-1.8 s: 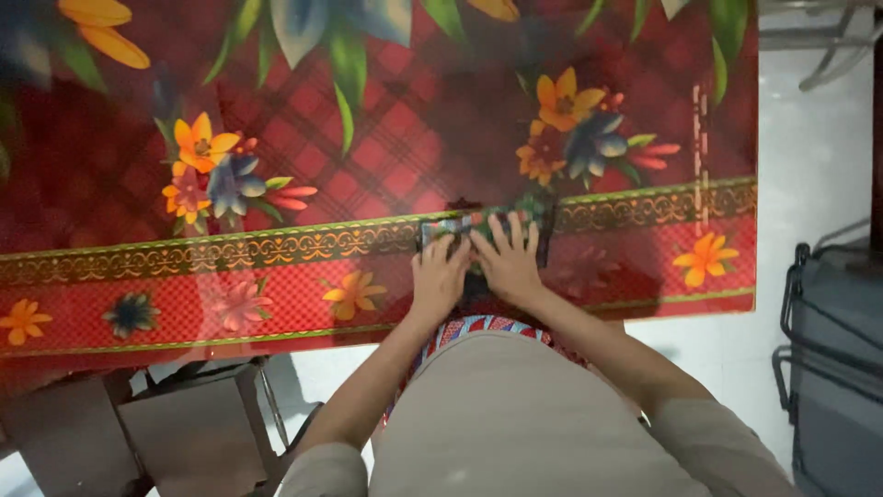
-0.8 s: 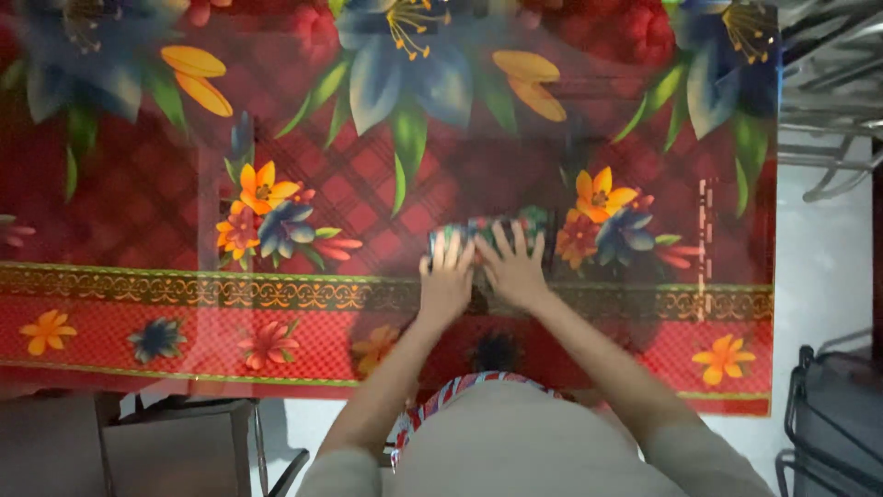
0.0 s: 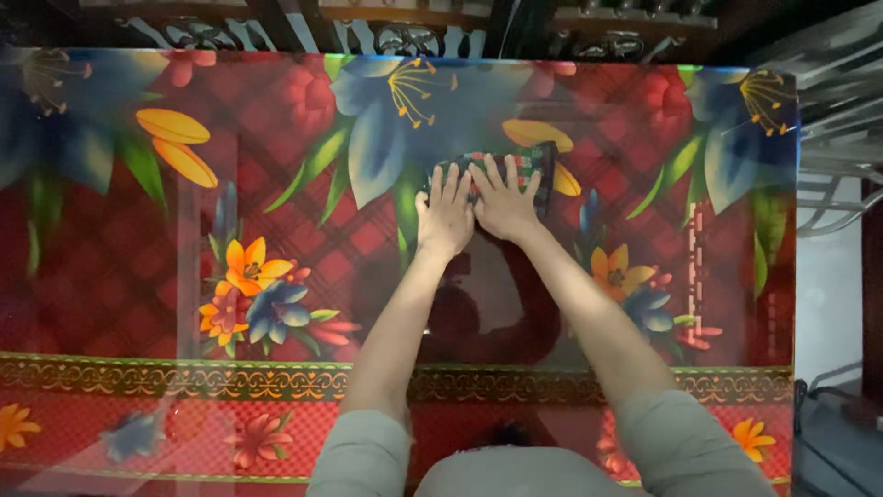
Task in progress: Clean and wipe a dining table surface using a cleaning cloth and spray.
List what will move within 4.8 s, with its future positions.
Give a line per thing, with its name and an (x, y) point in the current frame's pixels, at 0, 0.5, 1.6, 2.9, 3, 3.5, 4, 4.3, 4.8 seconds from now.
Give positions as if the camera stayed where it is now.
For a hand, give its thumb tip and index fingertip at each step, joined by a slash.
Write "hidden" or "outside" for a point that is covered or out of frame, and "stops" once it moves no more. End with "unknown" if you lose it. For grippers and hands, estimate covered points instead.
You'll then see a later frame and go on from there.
multicolored checkered cleaning cloth: (491, 182) (486, 237) (472, 88) (434, 66) (435, 53) (442, 102) (436, 196) (439, 248) (465, 180)
left hand: (469, 207)/(468, 176) (470, 259)/(468, 227) (454, 113)/(449, 79) (412, 91)/(410, 58) (419, 71)/(410, 40) (423, 117)/(419, 86) (417, 218)/(414, 188) (421, 271)/(418, 239) (446, 195)/(447, 164)
right hand: (477, 200)/(472, 168) (482, 256)/(475, 223) (465, 107)/(453, 75) (427, 89)/(418, 56) (427, 69)/(418, 36) (438, 110)/(443, 78) (431, 214)/(421, 183) (435, 269)/(426, 232) (451, 195)/(453, 159)

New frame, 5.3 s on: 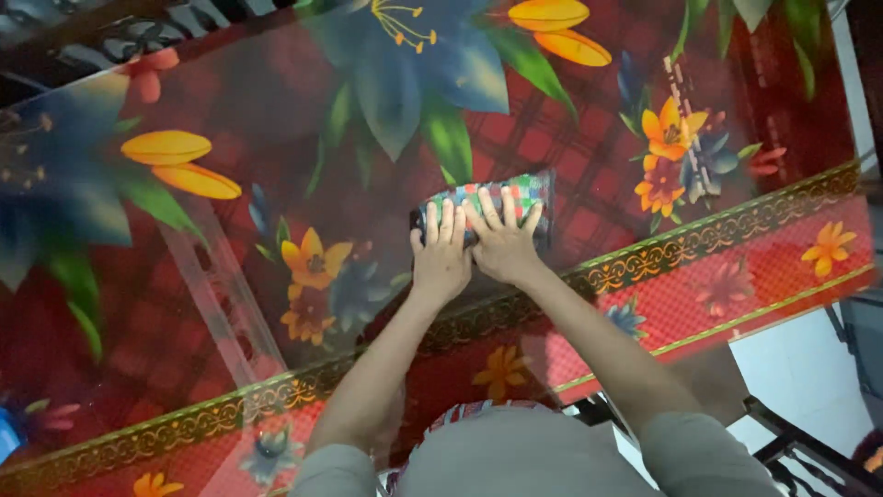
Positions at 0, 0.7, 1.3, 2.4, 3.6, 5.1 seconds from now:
multicolored checkered cleaning cloth: (484, 210) (502, 178) (520, 266) (552, 257) (590, 172) (607, 159)
left hand: (468, 250)/(460, 209) (484, 208)/(478, 167) (506, 300)/(496, 257) (535, 291)/(533, 245) (565, 188)/(575, 152) (594, 174)/(591, 143)
right hand: (480, 246)/(466, 207) (492, 202)/(485, 164) (514, 296)/(501, 256) (544, 282)/(537, 246) (576, 197)/(583, 155) (597, 179)/(598, 145)

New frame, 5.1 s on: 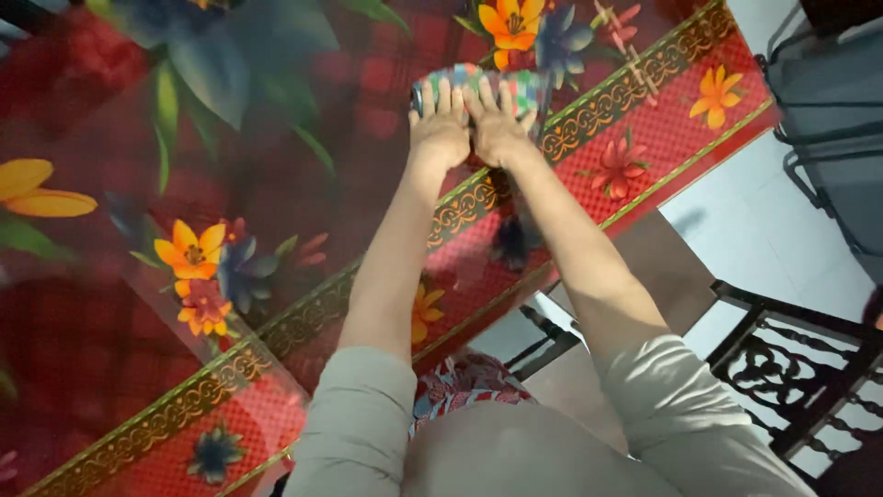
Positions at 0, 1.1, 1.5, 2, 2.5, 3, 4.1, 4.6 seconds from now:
multicolored checkered cleaning cloth: (479, 102) (484, 197) (492, 128) (497, 193) (494, 230) (505, 157) (527, 225) (545, 141)
left hand: (468, 125)/(456, 87) (473, 226)/(462, 178) (476, 144)/(470, 106) (491, 219)/(473, 179) (487, 262)/(470, 219) (494, 178)/(483, 140) (519, 249)/(510, 208) (532, 157)/(529, 120)
right hand: (473, 129)/(464, 88) (477, 230)/(472, 185) (492, 170)/(483, 116) (491, 218)/(481, 183) (488, 264)/(476, 218) (497, 184)/(493, 144) (519, 257)/(518, 213) (535, 167)/(537, 128)

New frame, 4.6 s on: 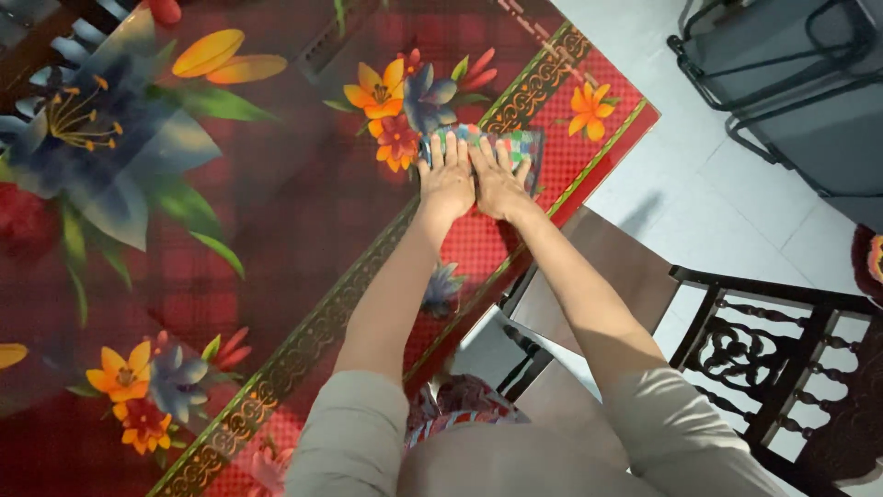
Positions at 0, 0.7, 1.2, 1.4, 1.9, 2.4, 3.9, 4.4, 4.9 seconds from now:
multicolored checkered cleaning cloth: (480, 159) (480, 240) (512, 248) (524, 233) (533, 193) (560, 135) (542, 168) (529, 166) (482, 279)
left hand: (472, 176)/(461, 141) (475, 276)/(461, 238) (504, 269)/(500, 233) (515, 253)/(512, 218) (521, 211)/(520, 178) (550, 151)/(550, 121) (526, 189)/(531, 153) (523, 194)/(515, 156) (483, 320)/(466, 289)
right hand: (476, 185)/(469, 148) (481, 268)/(469, 233) (503, 272)/(507, 234) (513, 257)/(522, 221) (521, 216)/(531, 179) (549, 159)/(561, 123) (543, 151)/(551, 160) (531, 149)/(542, 155) (473, 269)/(482, 270)

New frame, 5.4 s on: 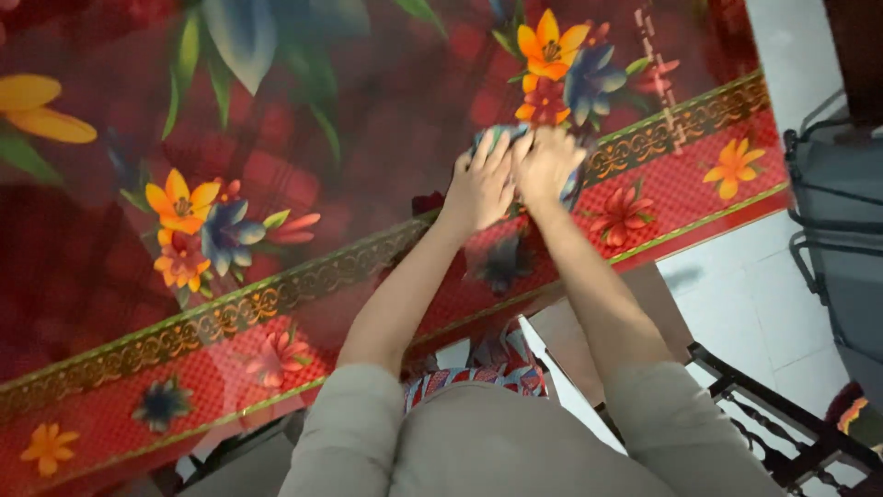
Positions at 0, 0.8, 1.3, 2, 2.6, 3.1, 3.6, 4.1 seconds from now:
multicolored checkered cleaning cloth: (530, 159) (481, 311) (478, 192) (464, 172) (433, 274) (412, 111) (414, 232) (568, 249)
left hand: (512, 184)/(515, 148) (474, 355)/(463, 312) (482, 241)/(461, 186) (466, 219)/(444, 165) (424, 310)/(411, 270) (400, 136)/(389, 95) (404, 262)/(394, 226) (564, 280)/(566, 243)
right hand: (530, 134)/(536, 144) (476, 295)/(484, 298) (475, 169)/(484, 176) (456, 149)/(467, 157) (421, 262)/(431, 266) (391, 92)/(403, 90) (402, 234)/(402, 226) (570, 254)/(571, 245)

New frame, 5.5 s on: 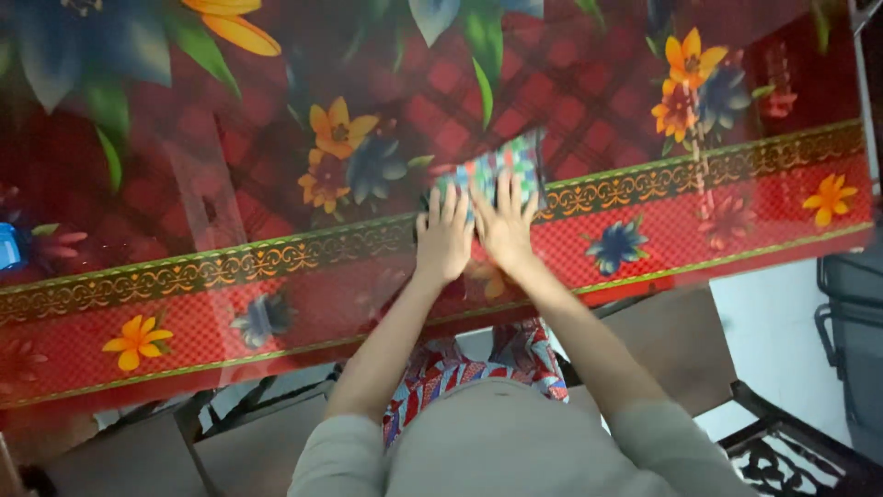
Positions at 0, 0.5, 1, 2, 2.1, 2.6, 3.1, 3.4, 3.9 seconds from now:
multicolored checkered cleaning cloth: (490, 179) (487, 157) (486, 112) outside outside outside (513, 80) (524, 20) outside
left hand: (471, 225)/(465, 192) (468, 206)/(462, 172) (461, 161)/(455, 124) outside outside (475, 32)/outside (492, 123)/(488, 85) (501, 64)/(499, 27) outside
right hand: (475, 210)/(471, 186) (474, 198)/(466, 166) (469, 146)/(460, 119) outside outside (482, 11)/outside (498, 120)/(494, 88) (506, 61)/(503, 25) outside

